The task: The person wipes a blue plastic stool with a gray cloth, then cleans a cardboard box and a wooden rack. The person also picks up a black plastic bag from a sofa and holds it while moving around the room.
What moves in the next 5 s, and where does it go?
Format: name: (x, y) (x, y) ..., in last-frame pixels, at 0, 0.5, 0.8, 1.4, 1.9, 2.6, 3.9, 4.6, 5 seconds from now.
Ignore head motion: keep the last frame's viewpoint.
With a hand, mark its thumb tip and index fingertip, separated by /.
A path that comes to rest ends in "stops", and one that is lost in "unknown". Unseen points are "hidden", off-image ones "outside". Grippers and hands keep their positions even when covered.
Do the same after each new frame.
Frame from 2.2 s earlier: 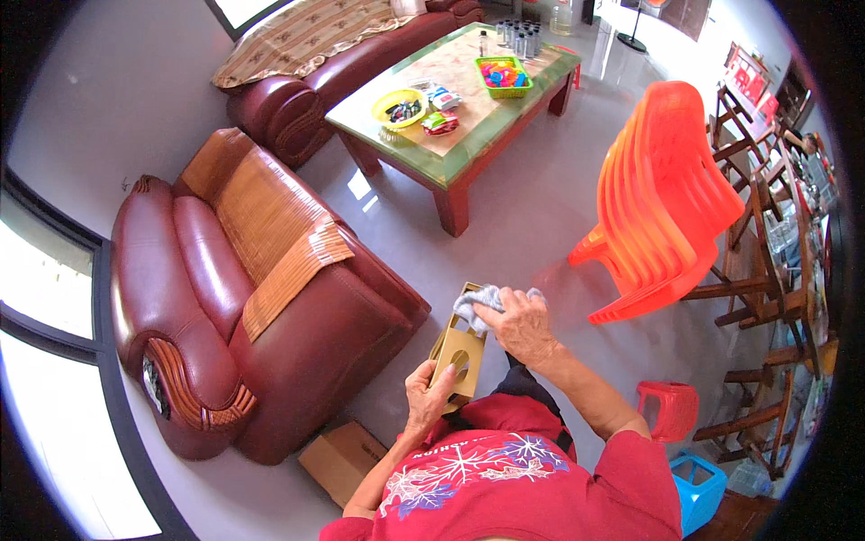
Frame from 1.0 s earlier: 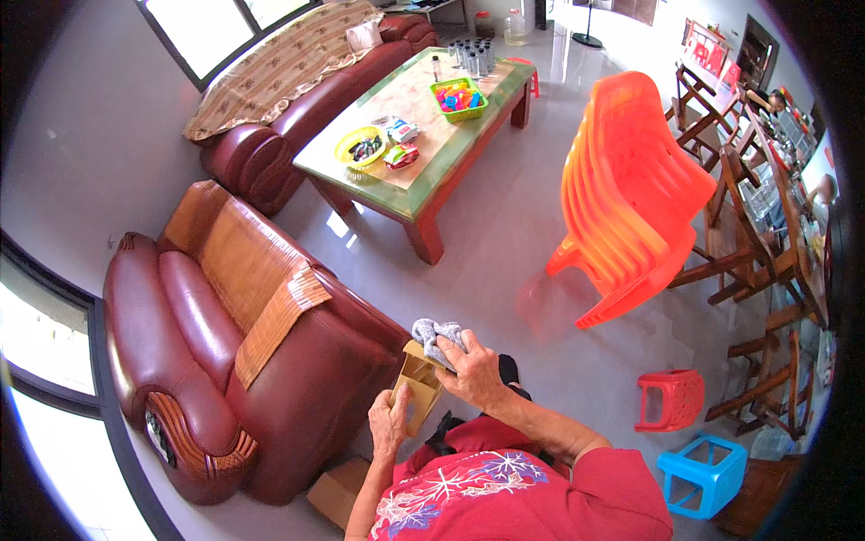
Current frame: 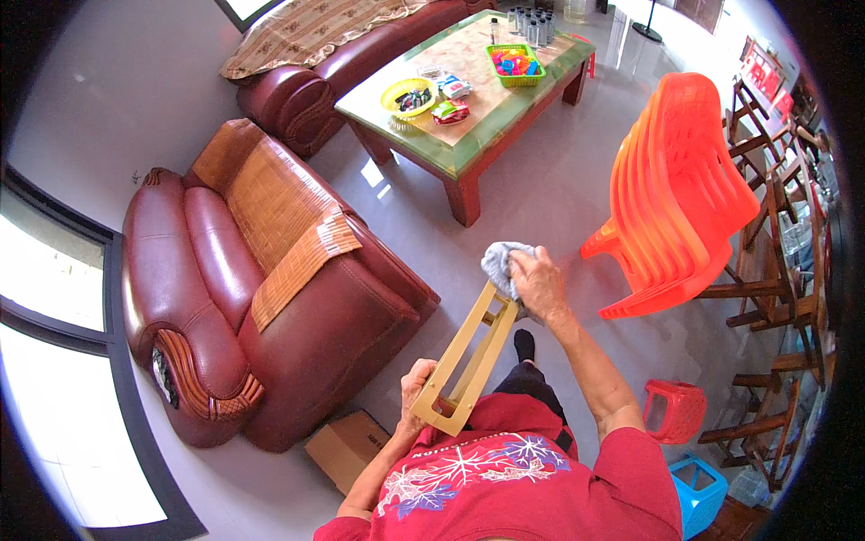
tan slotted rack: (466, 354) (462, 342) (484, 340) (563, 279) (582, 233) (537, 214) (481, 138) (489, 152) (479, 164)
gray cloth: (504, 265) (523, 281) (515, 265) (545, 279) (600, 237) (604, 169) (545, 185) (522, 188) (514, 143)
left hand: (444, 377)/(440, 374) (437, 371)/(429, 370) (459, 358)/(451, 358) (526, 313)/(526, 304) (551, 266)/(543, 264) (521, 217)/(512, 217) (445, 154)/(453, 155) (475, 182)/(481, 184) (474, 190)/(483, 185)
right hand: (511, 264)/(511, 257) (542, 265)/(536, 253) (522, 260)/(530, 247) (559, 293)/(548, 270) (615, 258)/(609, 228) (618, 190)/(610, 159) (551, 200)/(544, 182) (540, 195)/(523, 179) (535, 159)/(523, 133)

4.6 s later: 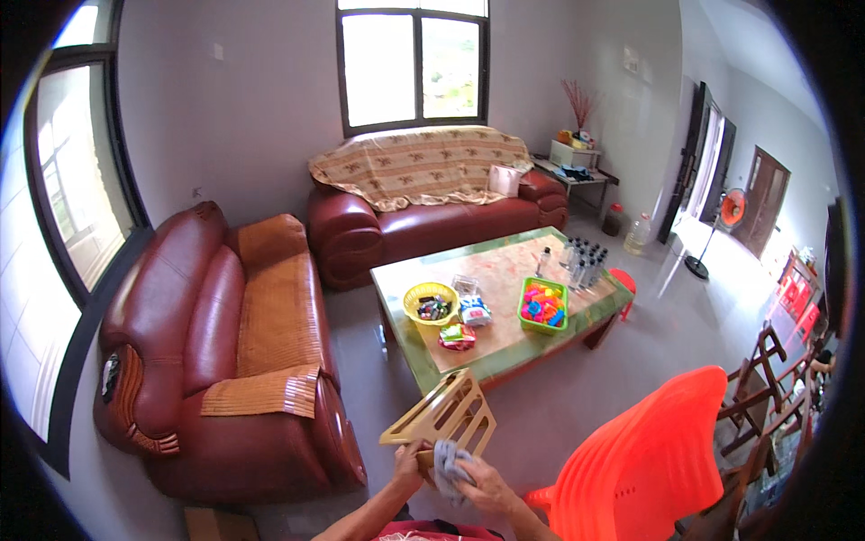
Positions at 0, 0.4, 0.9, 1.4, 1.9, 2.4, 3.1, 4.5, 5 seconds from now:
tan slotted rack: (449, 417) (433, 424) (433, 421) (416, 412) (447, 402) (474, 388) (410, 391) (386, 421) (393, 423)
gray cloth: (450, 468) (457, 435) (538, 415) (476, 448) (477, 427) (502, 406) (437, 414) (429, 394) (444, 387)
left hand: (419, 438)/(426, 440) (415, 444)/(425, 443) (385, 427)/(398, 421) (366, 408)/(376, 418) (394, 406)/(400, 420) (400, 410)/(430, 408) (401, 407)/(399, 388) (371, 432)/(380, 412) (349, 414)/(368, 411)
right hand: (462, 480)/(457, 460) (469, 455)/(470, 431) (546, 417)/(555, 405) (509, 432)/(488, 410) (494, 435)/(489, 422) (513, 410)/(518, 402) (420, 443)/(440, 413) (423, 418)/(436, 389) (442, 415)/(448, 383)

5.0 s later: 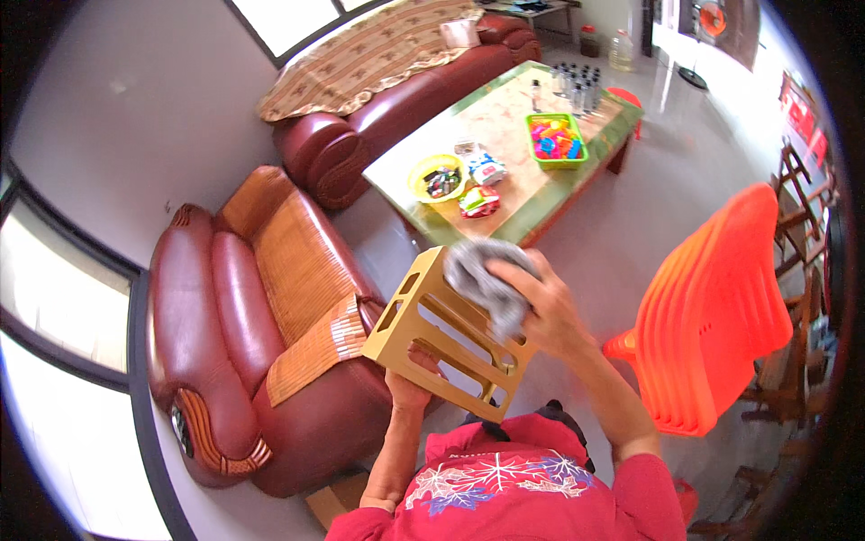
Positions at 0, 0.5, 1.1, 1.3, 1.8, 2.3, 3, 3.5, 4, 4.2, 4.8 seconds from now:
tan slotted rack: (446, 335) (451, 344) (460, 343) (476, 341) (411, 330) (446, 374) (440, 432) (368, 521) (355, 539) (350, 540) (347, 532)
gray cloth: (487, 277) (556, 339) (540, 373) (494, 320) (477, 336) (486, 362) (478, 412) (406, 483) (362, 465) (336, 474) (334, 459)
left hand: (395, 346)/(414, 333) (393, 356)/(413, 344) (414, 347)/(430, 330) (436, 339)/(448, 326) (384, 334)/(387, 323) (403, 365)/(404, 356) (459, 443)/(459, 432) (379, 524)/(383, 522) (357, 537)/outside (356, 533)/outside (368, 531)/(346, 533)
right hand: (498, 311)/(489, 271) (569, 352)/(554, 336) (558, 373)/(538, 354) (512, 337)/(491, 308) (484, 342)/(468, 320) (496, 378)/(484, 363) (480, 432)/(474, 424) (404, 479)/(403, 477) (360, 458)/(353, 456) (339, 469)/(333, 470) (336, 459)/(333, 456)

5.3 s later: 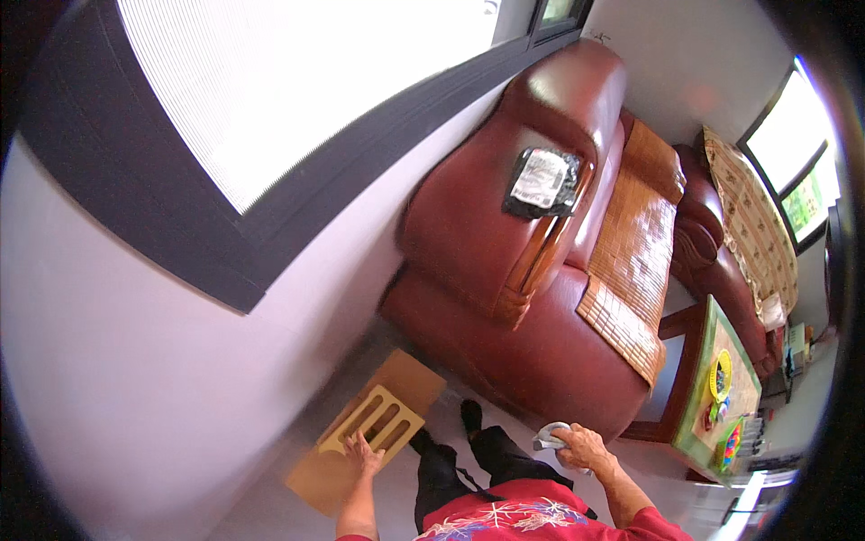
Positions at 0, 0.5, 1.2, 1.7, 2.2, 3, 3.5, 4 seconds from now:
gray cloth: (551, 437) (572, 417) (621, 299) (528, 223) (515, 330) (418, 451) (408, 466) (482, 451)
black plastic bag with white label: (542, 183) (542, 183) (545, 193) (521, 268) (493, 389) (386, 417) (437, 397) (404, 522)
left hand: (382, 451)/(356, 429) (442, 290)/(433, 281) (534, 205)/(529, 191) (507, 279)/(500, 263) (471, 377)/(462, 344) (349, 422)/(341, 407) (380, 457)/(381, 421) outside/(349, 516)
right hand: (560, 450)/(553, 436) (576, 421)/(575, 407) (622, 306)/(627, 287) (536, 241)/(534, 217) (509, 361)/(497, 329) (455, 460)/(415, 462) (452, 456)/(411, 464) (483, 463)/(441, 441)

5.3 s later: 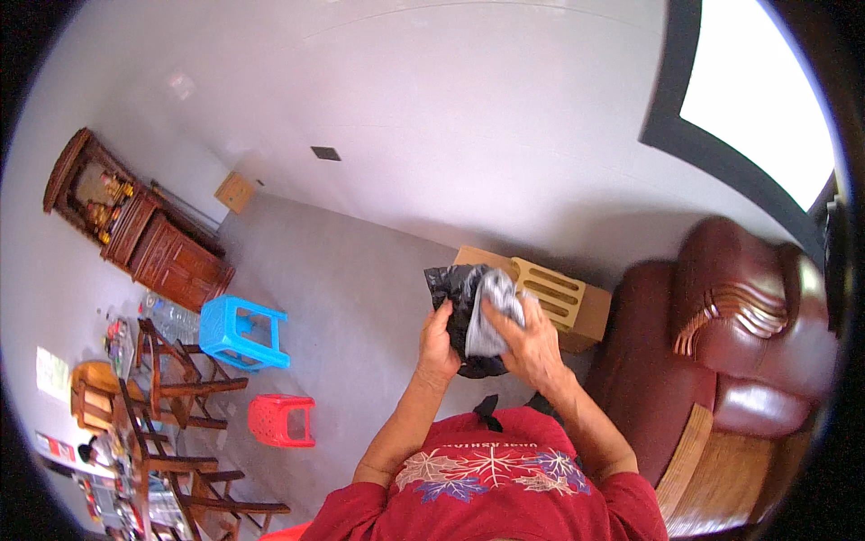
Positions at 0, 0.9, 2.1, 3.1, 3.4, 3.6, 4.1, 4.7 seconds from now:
gray cloth: (495, 308) (508, 329) (403, 381) (347, 409) (334, 397) (326, 367) (323, 319) (300, 348)
black plastic bag with white label: (464, 314) (442, 313) (343, 377) (293, 415) (290, 406) (282, 386) (304, 352) (256, 418)
left hand: (448, 298)/(466, 287) (416, 308)/(422, 302) (323, 382)/(330, 364) (275, 421)/(272, 411) (276, 410)/(276, 403) (263, 404)/(262, 391) (290, 369)/(296, 367) (259, 429)/(257, 423)
right hand: (515, 343)/(492, 308) (484, 307)/(479, 303) (389, 367)/(384, 359) (318, 393)/(318, 392) (306, 381)/(305, 381) (300, 356)/(300, 358) (299, 320)/(302, 323) (280, 338)/(285, 343)

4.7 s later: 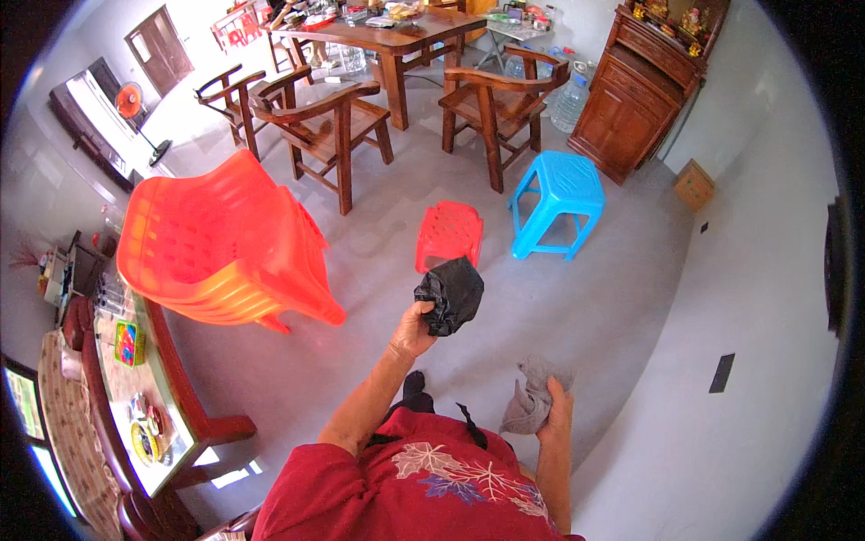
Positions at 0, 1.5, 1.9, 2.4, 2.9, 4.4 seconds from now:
gray cloth: (531, 400) (537, 261) (552, 243) (555, 210) (545, 291) outside
black plastic bag with white label: (450, 296) (510, 225) (515, 226) (517, 240) (485, 240) outside
left hand: (433, 304)/(443, 291) (488, 222)/(494, 224) (511, 225)/(511, 220) (503, 242)/(508, 237) (470, 242)/(476, 233) outside
right hand: (551, 378)/(543, 371) (528, 230)/(523, 226) (545, 227)/(541, 224) (557, 227)/(555, 208) (541, 291)/(558, 279) outside

